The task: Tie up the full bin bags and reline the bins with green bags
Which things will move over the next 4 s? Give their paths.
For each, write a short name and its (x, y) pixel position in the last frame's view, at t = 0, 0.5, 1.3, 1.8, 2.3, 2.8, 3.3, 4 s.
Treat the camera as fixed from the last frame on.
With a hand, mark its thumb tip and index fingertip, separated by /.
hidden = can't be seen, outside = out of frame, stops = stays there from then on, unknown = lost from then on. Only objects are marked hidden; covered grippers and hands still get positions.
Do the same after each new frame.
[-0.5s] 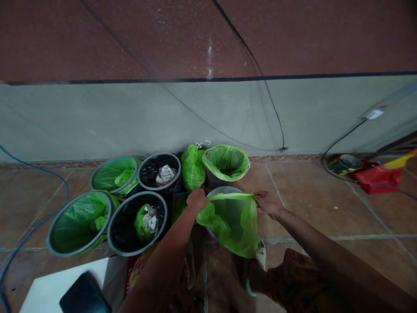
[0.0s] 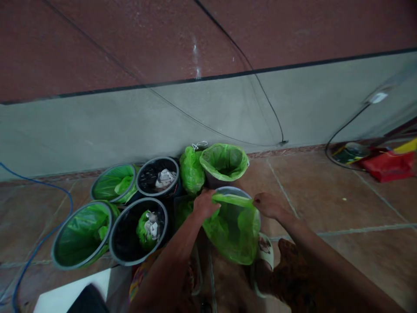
left hand: (219, 206)/(216, 195) (213, 201)/(215, 198) (225, 206)/(221, 199) (220, 193)/(222, 195) (223, 195)/(225, 196) (206, 194)/(208, 192) (218, 192)/(219, 191) (222, 200)/(223, 199)

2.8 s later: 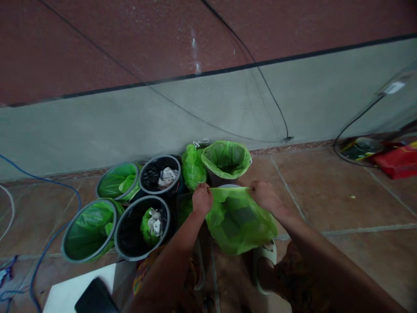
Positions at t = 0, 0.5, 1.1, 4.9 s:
left hand: (207, 191)/(209, 190) (219, 189)/(221, 188) (223, 198)/(224, 197) (204, 195)/(208, 193)
right hand: (250, 192)/(250, 195) (241, 197)/(238, 198) (236, 201)/(231, 191) unknown

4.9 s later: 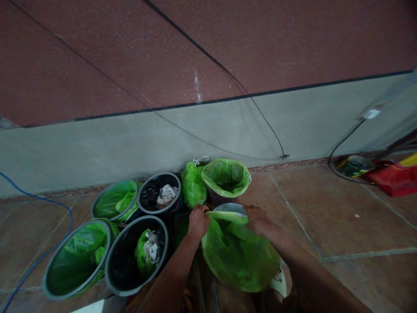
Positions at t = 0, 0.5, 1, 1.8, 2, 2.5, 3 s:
left hand: (205, 215)/(210, 213) (213, 217)/(218, 214) (210, 216)/(213, 215) (217, 221)/(220, 217) (216, 223)/(217, 219) (210, 215)/(213, 216) (214, 216)/(216, 213)

